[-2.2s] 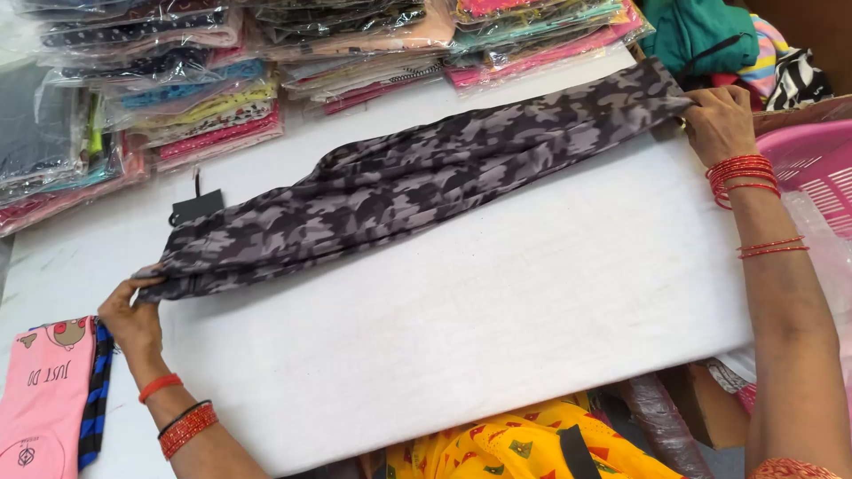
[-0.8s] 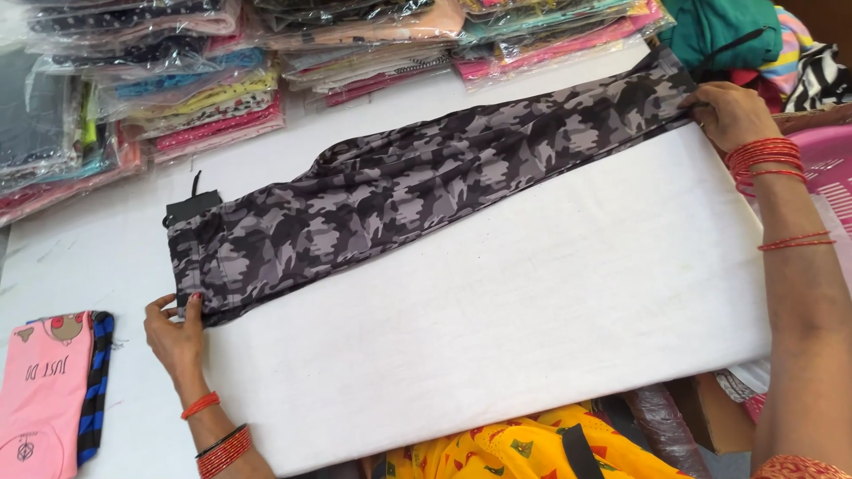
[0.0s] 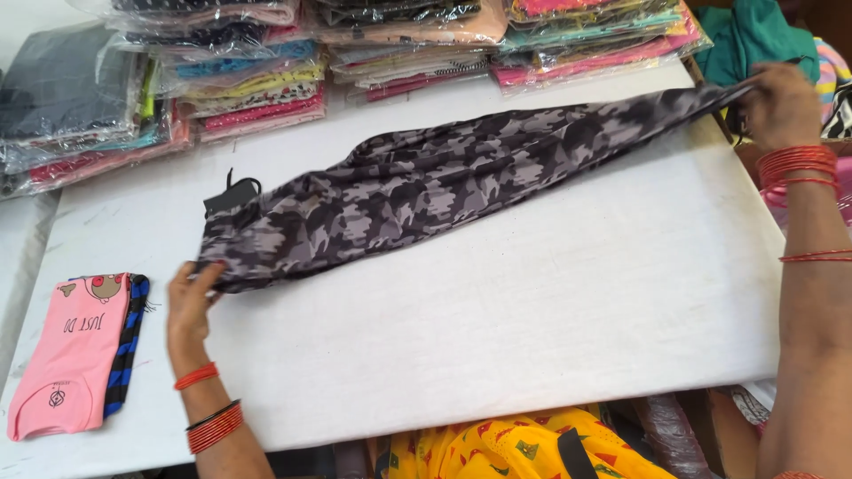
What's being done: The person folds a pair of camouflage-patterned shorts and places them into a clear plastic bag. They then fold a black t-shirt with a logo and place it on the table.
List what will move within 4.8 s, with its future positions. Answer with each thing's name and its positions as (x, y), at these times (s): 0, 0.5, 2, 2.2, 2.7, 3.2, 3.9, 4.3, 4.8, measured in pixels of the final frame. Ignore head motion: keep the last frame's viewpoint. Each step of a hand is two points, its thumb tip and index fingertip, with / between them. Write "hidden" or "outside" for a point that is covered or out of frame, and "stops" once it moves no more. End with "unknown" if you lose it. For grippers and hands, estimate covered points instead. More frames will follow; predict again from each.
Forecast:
grey camouflage pants: (453, 180) (466, 157) (492, 270) (486, 267) (494, 262) (482, 268) (496, 256) (490, 258) (487, 266)
left hand: (221, 267)/(215, 269) (84, 172)/(65, 156) (202, 283)/(198, 274) (333, 232)/(324, 227) (351, 207)/(346, 208) (412, 312)/(398, 286) (395, 354)/(390, 343) (378, 361)/(376, 349) (335, 384)/(329, 364)
right hand: (756, 95)/(752, 91) outside (788, 169)/(761, 160) (727, 163)/(714, 144) (727, 174)/(745, 173) (732, 187)/(755, 176) (787, 171)/(791, 175) (786, 200)/(813, 202) (790, 213)/(814, 215)

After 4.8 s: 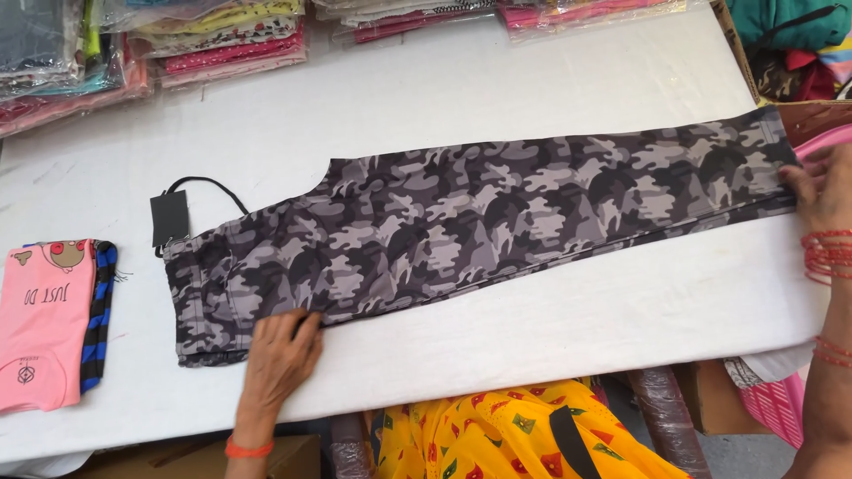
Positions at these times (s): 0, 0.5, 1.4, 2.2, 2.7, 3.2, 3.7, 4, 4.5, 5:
grey camouflage pants: (477, 218) (474, 216) (475, 219) (478, 228) (484, 227) (487, 224) (484, 228) (479, 235) stops
left hand: (318, 333)/(312, 313) (234, 330)/(236, 323) (190, 335)/(190, 324) (430, 240)/(429, 206) (342, 199)/(335, 166) (351, 176)/(342, 162) (339, 202)/(334, 188) (329, 229)/(336, 218) (383, 199)/(373, 182) (411, 209)/(412, 174)
right hand: (786, 173)/(808, 176) (800, 205)/(793, 200) (792, 204)/(780, 201) (543, 232)/(527, 188) (709, 155)/(727, 118) (698, 159)/(708, 131) (637, 180)/(636, 142) (630, 194)/(624, 154) (516, 211)/(505, 161) (465, 215)/(450, 170)

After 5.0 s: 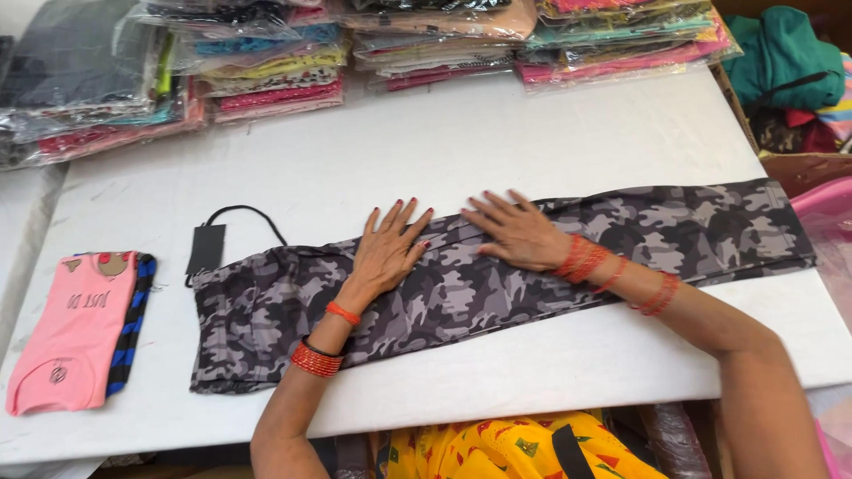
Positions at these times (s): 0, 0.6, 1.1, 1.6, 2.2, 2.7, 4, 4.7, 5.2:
grey camouflage pants: (493, 269) (489, 271) (493, 271) (487, 267) (406, 292) (384, 293) (332, 303) (332, 300) (484, 228)
left hand: (429, 243)/(431, 210) (353, 246)/(353, 217) (288, 261)/(244, 237) (391, 259)/(376, 219) (431, 223)/(444, 213) (388, 214)/(399, 225) (204, 315)/(162, 302) (217, 315)/(198, 312) (367, 250)/(341, 231)
right hand: (481, 250)/(467, 207) (721, 193)/(724, 164) (742, 193)/(799, 195) (747, 220)/(794, 210) (446, 258)/(435, 217) (452, 250)/(438, 215) (434, 235)/(444, 199) (431, 239)/(439, 217) (590, 162)/(605, 131)

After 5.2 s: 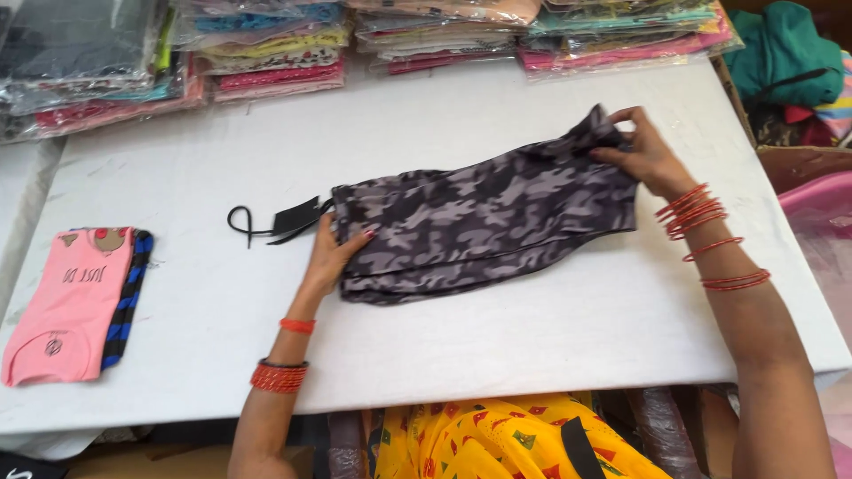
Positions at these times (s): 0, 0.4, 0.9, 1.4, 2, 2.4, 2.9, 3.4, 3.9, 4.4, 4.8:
grey camouflage pants: (487, 216) (513, 215) (526, 219) (528, 220) (528, 218) (527, 216) (533, 218) (538, 213) (541, 213) (530, 214) (535, 218)
left hand: (369, 234)/(344, 214) (400, 244)/(355, 198) (404, 256)/(370, 225) (488, 219)/(476, 182) (418, 202)/(415, 163) (482, 270)/(477, 213) (419, 266)/(469, 236) (506, 206)/(501, 170) (442, 194)/(432, 162) (533, 170)/(510, 148) (521, 190)/(516, 172)
right hand: (595, 153)/(610, 122) (640, 201)/(662, 153) (664, 210)/(671, 168) (530, 205)/(540, 154) (611, 173)/(639, 125) (651, 253)/(644, 225) (692, 245)/(671, 214) (613, 178)/(613, 138) (648, 156)/(679, 123) (639, 187)/(661, 175) (648, 156)/(637, 145)

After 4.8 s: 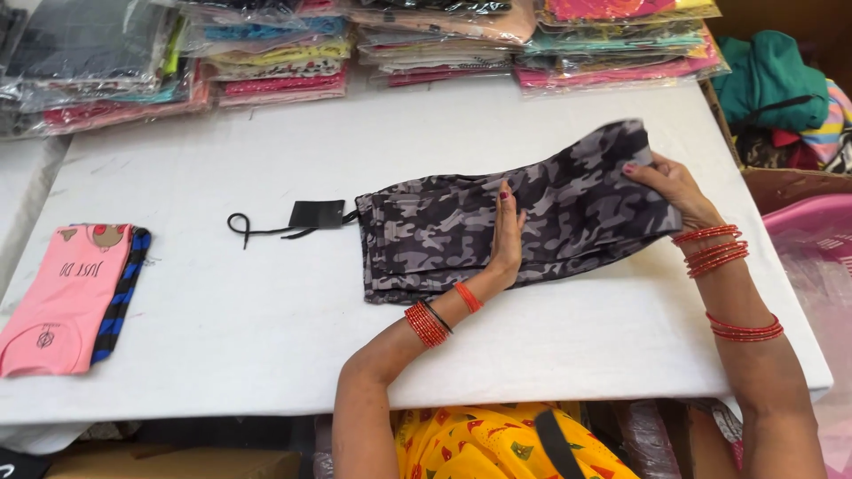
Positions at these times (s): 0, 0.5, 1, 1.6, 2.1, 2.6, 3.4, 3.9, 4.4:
grey camouflage pants: (519, 226) (445, 227) (438, 227) (429, 238) (425, 236) (432, 228) (435, 230) (438, 224) (543, 200)
left hand: (505, 198)/(503, 181) (510, 278)/(513, 269) (501, 293)/(506, 277) (448, 225)/(441, 189) (381, 206)/(371, 175) (410, 255)/(399, 218) (393, 252)/(357, 209) (401, 259)/(397, 230) (576, 287)/(578, 254)
right hand: (629, 169)/(620, 159) (402, 215)/(405, 183) (375, 236)/(378, 197) (463, 194)/(462, 152) (466, 212)/(475, 167) (497, 299)/(477, 263) (475, 225)/(502, 198) (488, 207)/(494, 173) (564, 131)/(547, 104)

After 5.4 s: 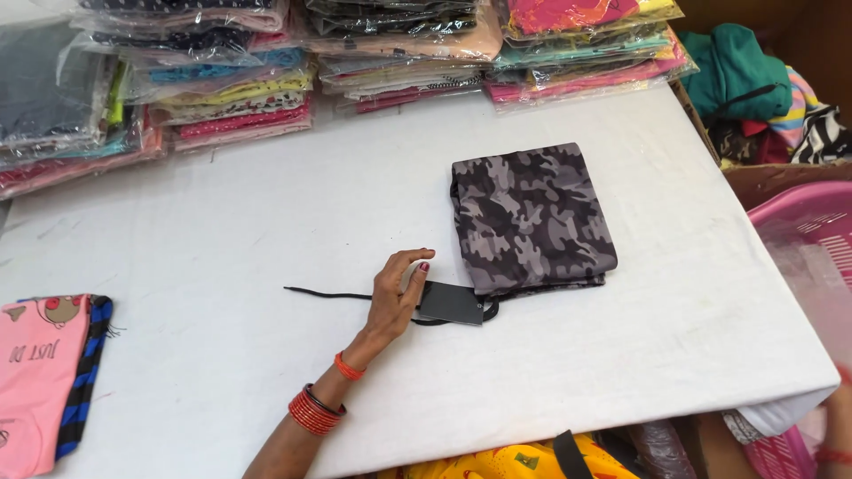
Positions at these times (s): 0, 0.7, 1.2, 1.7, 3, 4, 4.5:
clear plastic bag: hidden hidden (697, 109) (364, 163) (319, 195) (301, 214) (294, 214)
left hand: (426, 268)/(433, 256) (409, 260)/(419, 254) (416, 265)/(420, 251) (263, 231)/(312, 202) (332, 274)/(271, 239) (368, 283)/(326, 254) (348, 256)/(323, 214)

